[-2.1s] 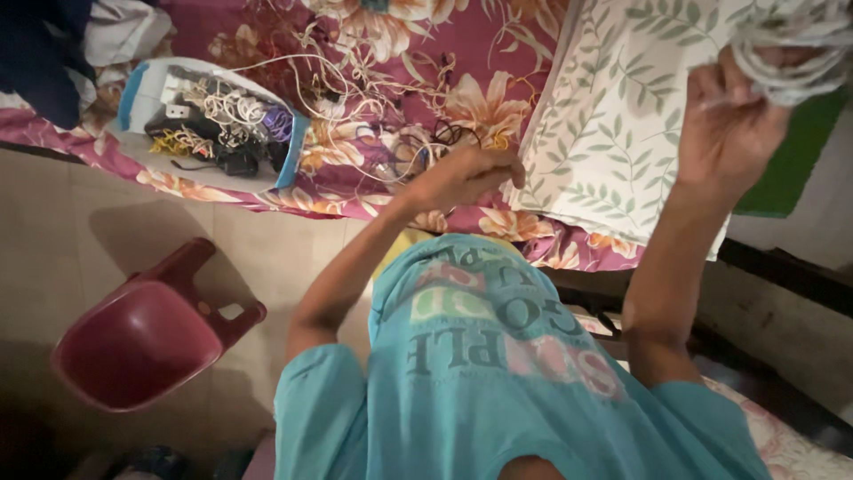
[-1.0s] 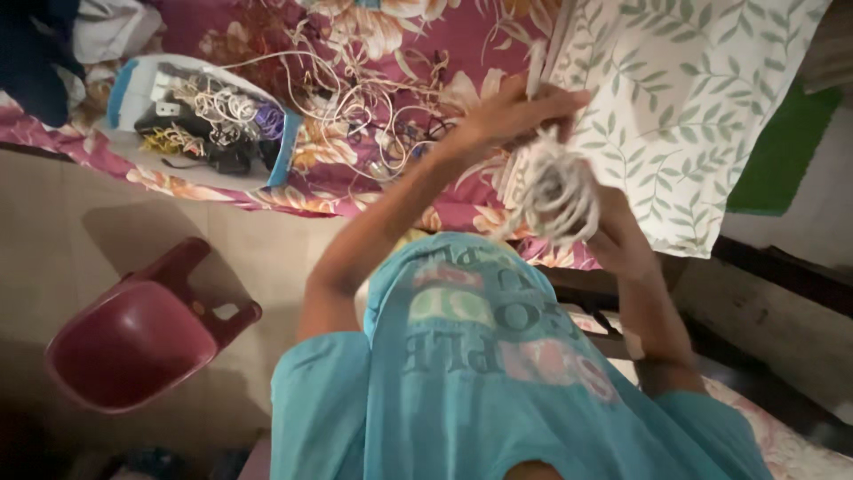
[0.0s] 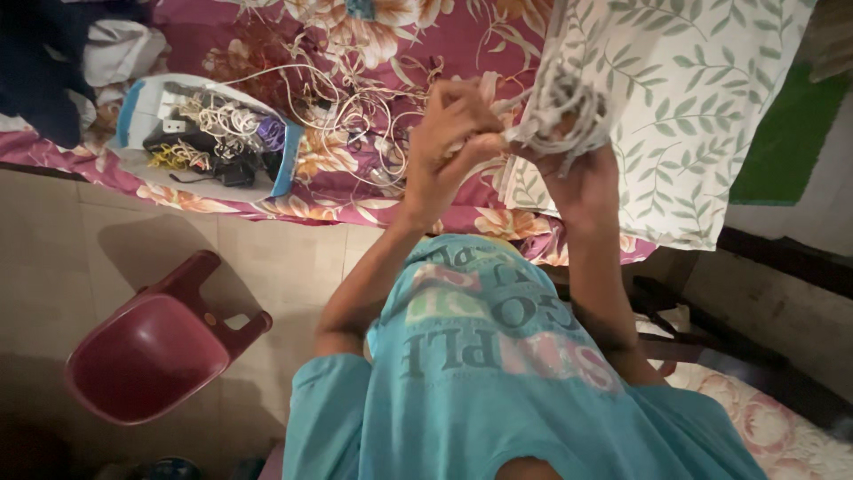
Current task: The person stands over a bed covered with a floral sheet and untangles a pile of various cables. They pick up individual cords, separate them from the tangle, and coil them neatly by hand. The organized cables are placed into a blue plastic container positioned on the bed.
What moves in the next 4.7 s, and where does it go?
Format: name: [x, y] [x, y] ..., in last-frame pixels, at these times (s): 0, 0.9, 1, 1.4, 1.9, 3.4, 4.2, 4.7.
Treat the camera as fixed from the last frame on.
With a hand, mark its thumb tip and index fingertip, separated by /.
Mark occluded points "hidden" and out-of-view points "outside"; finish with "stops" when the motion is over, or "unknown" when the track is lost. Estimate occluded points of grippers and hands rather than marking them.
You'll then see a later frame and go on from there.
thick grey-white cable: [565, 113] [525, 135] [527, 134] [526, 140] [528, 189] [562, 123] [553, 139] [537, 146]
left hand: [507, 146]/[507, 127] [506, 161]/[502, 139] [498, 161]/[501, 140] [501, 164]/[501, 143] [493, 116]/[495, 113] [525, 145]/[516, 105] [518, 145]/[534, 95] [504, 141]/[525, 109]
right hand: [600, 119]/[573, 97] [545, 152]/[532, 127] [535, 159]/[524, 127] [545, 155]/[525, 133] [559, 197]/[536, 167] [543, 147]/[548, 130] [533, 162]/[541, 143] [531, 173]/[537, 151]

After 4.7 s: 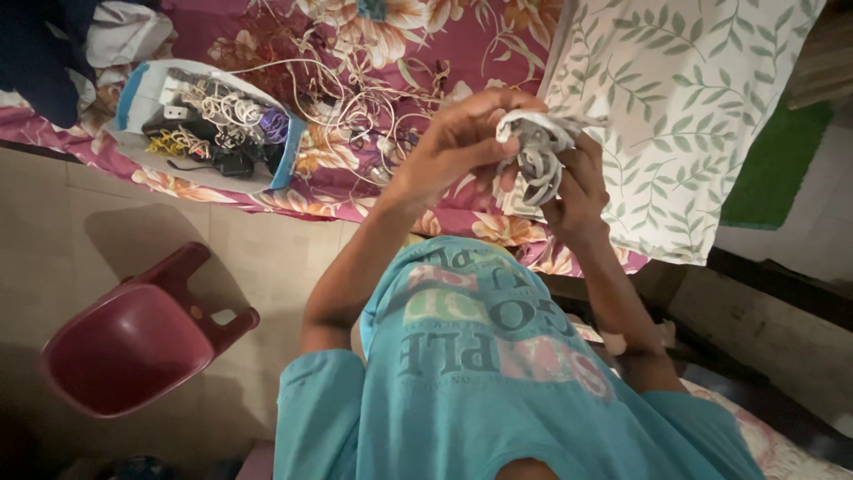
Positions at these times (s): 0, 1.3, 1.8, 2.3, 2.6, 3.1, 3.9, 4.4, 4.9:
thick grey-white cable: [538, 152] [543, 165] [551, 163] [532, 142] [504, 120] [337, 106] [129, 148] stops
thin white cable: [327, 73] [327, 73] [327, 73] [327, 73] [327, 73] hidden hidden [267, 97] [362, 95]
left hand: [512, 142]/[534, 111] [504, 172]/[538, 137] [522, 195]/[550, 152] [507, 178]/[507, 152] [488, 158]/[481, 130] [336, 141]/[303, 124] [262, 73]/[247, 71] [220, 83]/[209, 80] [331, 112]/[320, 94]
right hand: [533, 176]/[540, 156] [546, 184]/[543, 163] [552, 192]/[555, 165] [528, 163]/[534, 139] [504, 146]/[508, 119] [361, 154]/[347, 117] [374, 194]/[364, 182] [367, 96]/[354, 80] [396, 76]/[390, 58]

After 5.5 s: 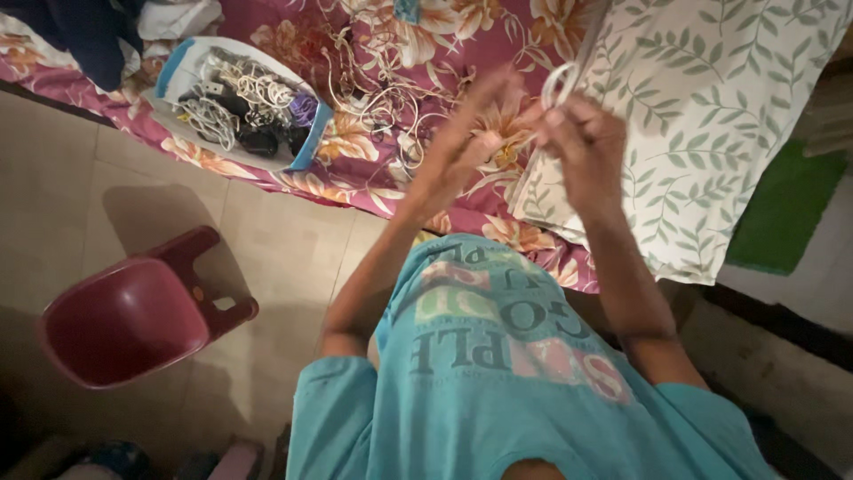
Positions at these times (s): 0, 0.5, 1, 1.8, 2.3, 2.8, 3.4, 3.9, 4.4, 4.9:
thin white cable: [557, 87] [606, 117] [504, 180] [586, 159] [591, 132] [516, 220] [582, 109] [544, 143] [496, 149] [349, 152]
left hand: [508, 144]/[511, 101] [510, 167]/[517, 154] [507, 151]/[503, 146] [508, 154]/[514, 135] [502, 181]/[514, 162] [496, 162]/[506, 154] [531, 145]/[546, 123] [528, 133]/[523, 124] [484, 126]/[474, 123] [328, 148]/[322, 140]
right hand: [555, 107]/[537, 113] [589, 121]/[579, 127] [533, 183]/[532, 182] [582, 159]/[573, 154] [568, 150]/[571, 155] [544, 200]/[543, 194] [574, 127]/[564, 118] [543, 147]/[545, 135] [496, 165]/[487, 155] [415, 194]/[412, 175]

